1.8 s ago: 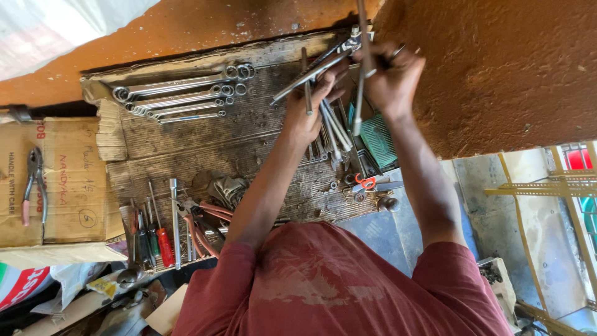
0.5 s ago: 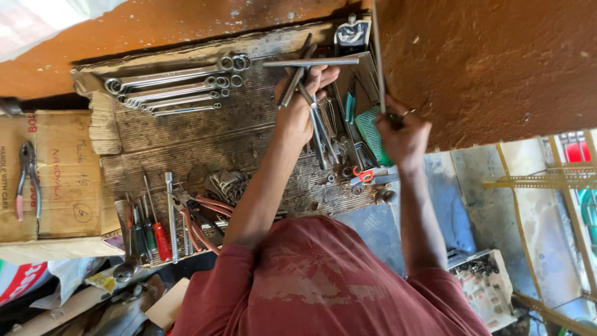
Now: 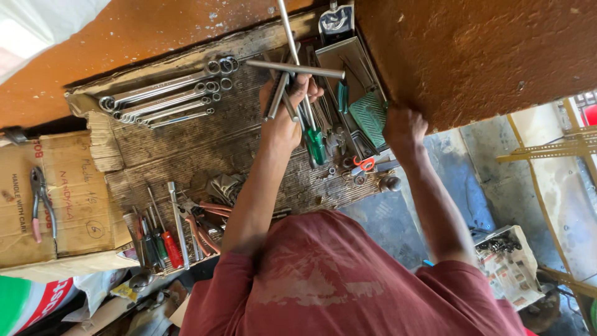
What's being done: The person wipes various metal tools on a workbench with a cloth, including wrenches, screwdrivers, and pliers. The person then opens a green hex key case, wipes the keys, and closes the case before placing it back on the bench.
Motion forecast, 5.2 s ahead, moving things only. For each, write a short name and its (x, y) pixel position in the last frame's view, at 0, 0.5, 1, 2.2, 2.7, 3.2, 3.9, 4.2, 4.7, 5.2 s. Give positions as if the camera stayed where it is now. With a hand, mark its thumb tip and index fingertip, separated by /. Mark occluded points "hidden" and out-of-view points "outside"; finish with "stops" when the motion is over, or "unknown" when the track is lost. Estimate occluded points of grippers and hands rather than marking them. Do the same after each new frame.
long green-handled screwdriver: (300, 84) (291, 84) (299, 93) (261, 107) (262, 124) (276, 147) (208, 204) (222, 210) (213, 210) (223, 177)
shorter green-handled screwdriver: hidden hidden hidden (282, 171) (284, 169) (255, 194) (226, 220) (216, 211) (201, 198) (188, 187)
small teal-handled pliers: (342, 93) (342, 93) (342, 93) (340, 84) (345, 116) (311, 178) (253, 158) (252, 164) hidden hidden
chrome T-handle socket wrench: (297, 107) (292, 118) (295, 126) (263, 146) (265, 151) (264, 158) (168, 212) (175, 206) (175, 203) (186, 193)
large chrome T-handle socket wrench: (306, 103) (297, 114) (301, 122) (271, 151) (272, 154) (271, 162) (176, 215) (186, 213) (183, 210) (191, 201)
dark rebar T-handle wrench: (282, 95) (275, 102) (279, 107) (256, 137) (260, 146) (266, 160) hidden hidden hidden hidden
left hand: (307, 80)/(308, 79) (296, 83)/(296, 81) (301, 90)/(299, 89) (275, 117)/(275, 117) (277, 130)/(271, 125) (281, 142)/(278, 135) (118, 187)/(135, 192) (143, 175)/(156, 183) (143, 160)/(147, 164) (161, 170)/(151, 174)
right hand: (393, 120)/(392, 122) (387, 123)/(389, 120) (386, 122)/(392, 123) (329, 98)/(351, 84) (341, 130)/(336, 116) (300, 190)/(304, 179) (247, 173)/(250, 172) (255, 174)/(250, 152) (229, 199)/(217, 186) (255, 181)/(230, 174)

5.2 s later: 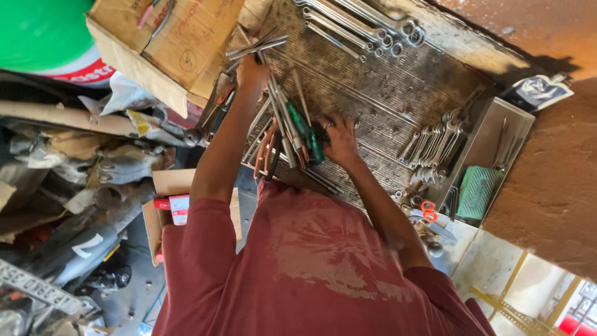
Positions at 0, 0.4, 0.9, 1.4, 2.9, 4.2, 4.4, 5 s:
leopard-print cloth: (320, 133) (333, 137) (328, 148) (413, 160) (398, 160) (512, 158) (509, 163) (452, 185)
long green-handled screwdriver: (306, 114) (313, 106) (310, 104) (288, 111) (420, 84) (250, 109) (249, 112) (244, 116)
left hand: (271, 62)/(259, 57) (289, 124)/(278, 120) (315, 151)/(296, 130) (278, 164)/(280, 161) (351, 186)/(341, 165) (253, 156)/(241, 147) (253, 156)/(239, 145) (300, 123)/(292, 123)
right hand: (331, 142)/(320, 119) (327, 140)/(331, 132) (330, 136)/(333, 123) (406, 152)/(413, 120) (387, 164)/(367, 135) (532, 140)/(517, 135) (527, 144)/(517, 134) (441, 164)/(477, 142)

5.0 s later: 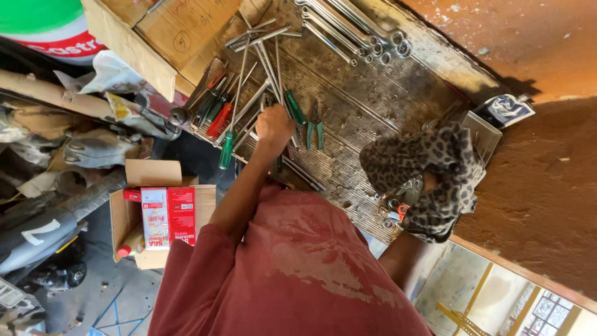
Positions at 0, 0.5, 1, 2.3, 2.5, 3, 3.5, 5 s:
leopard-print cloth: (431, 177) (397, 171) (371, 151) (323, 159) (311, 165) (287, 153) (338, 131) (311, 145)
chrome T-handle socket wrench: (279, 84) (288, 80) (315, 71) (310, 108) (274, 99) (220, 89) (237, 111) (234, 112)
large chrome T-handle socket wrench: (273, 86) (273, 86) (273, 86) (273, 86) (273, 86) (273, 86) (273, 86) (290, 68)
left hand: (289, 120)/(281, 120) (299, 111)/(291, 114) (307, 115)/(302, 122) (300, 59)/(309, 69) (236, 35)/(256, 48) (202, 65)/(210, 56) (241, 123)/(238, 111) (267, 64)/(274, 46)
right hand: (421, 164)/(454, 145) (396, 161)/(414, 150) (366, 146)/(382, 126) (329, 170)/(323, 174) (324, 166)/(321, 175) (306, 161)/(299, 161) (355, 148)/(348, 129) (330, 132)/(311, 127)

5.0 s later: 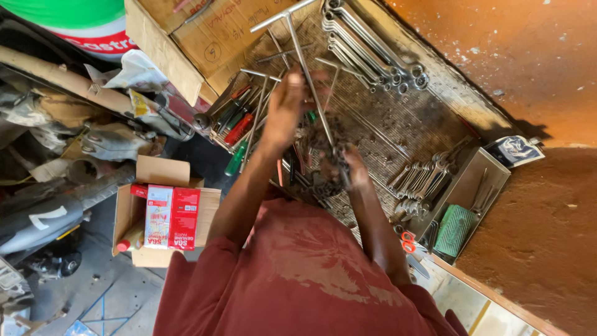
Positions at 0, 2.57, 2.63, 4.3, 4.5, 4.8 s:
leopard-print cloth: (324, 163) (564, 142) outside (384, 124) (325, 144) (290, 147)
large chrome T-handle socket wrench: (313, 89) hidden hidden (452, 84) (355, 79) (248, 109)
right hand: (343, 153)/(325, 146) (563, 167)/(554, 143) (596, 153)/(594, 127) (388, 122)/(386, 130) (328, 130)/(325, 132) (290, 152)/(294, 151)

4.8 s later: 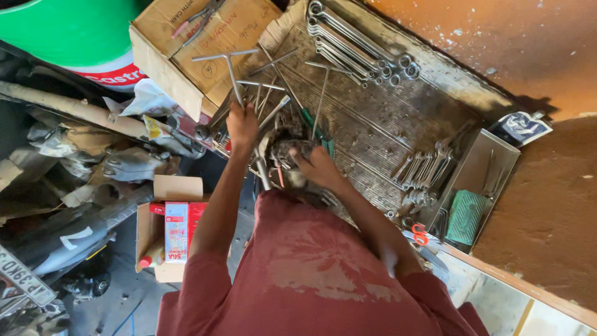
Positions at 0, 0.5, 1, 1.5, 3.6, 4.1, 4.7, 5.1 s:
leopard-print cloth: (289, 149) (363, 176) (399, 180) (511, 100) (379, 141) (483, 171) (552, 124) (524, 127)
large chrome T-handle socket wrench: (244, 117) (261, 132) (265, 127) stops
thin chrome T-handle socket wrench: (320, 103) (320, 103) (335, 113) (476, 125) (501, 77) (526, 128) (423, 122) (385, 120)
left hand: (251, 100)/(246, 99) (284, 110)/(284, 101) (331, 123)/(331, 118) (430, 153)/(432, 143) outside (553, 94)/(584, 54) (488, 163)/(512, 133) (454, 128)/(489, 113)
right hand: (289, 153)/(293, 153) (378, 176)/(375, 179) (403, 209)/(436, 174) outside (424, 135)/(406, 137) (454, 171)/(512, 161) (517, 108)/(554, 98) (532, 109)/(530, 106)

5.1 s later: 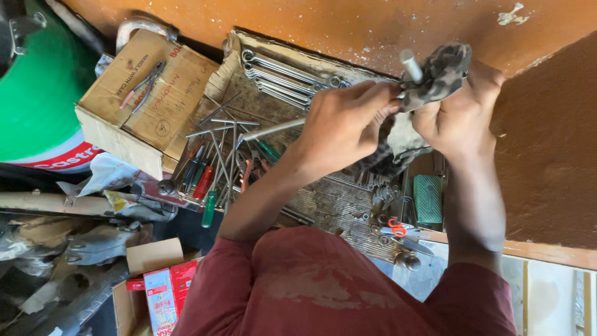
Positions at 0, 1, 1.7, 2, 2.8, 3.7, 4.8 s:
leopard-print cloth: (424, 103) (307, 153) (284, 160) (307, 171) (312, 175) (409, 65) (325, 109)
thin chrome T-handle socket wrench: (312, 121) (288, 73) (208, 167) (204, 167) (210, 171) stops
dark rebar T-handle wrench: (235, 119) (235, 119) (235, 119) (232, 124) (269, 103) (443, 22) (426, 86)
left hand: (377, 119)/(395, 99) (278, 28)/(292, 18) (213, 167)/(210, 170) (212, 169)/(209, 171) (272, 137)/(271, 121) (374, 96)/(380, 60) (353, 117)/(356, 110)
right hand: (421, 87)/(424, 87) (305, 128)/(297, 134) (279, 170)/(293, 162) (279, 167)/(283, 156) (314, 159)/(318, 165) (386, 85)/(428, 50) (395, 104)/(406, 63)

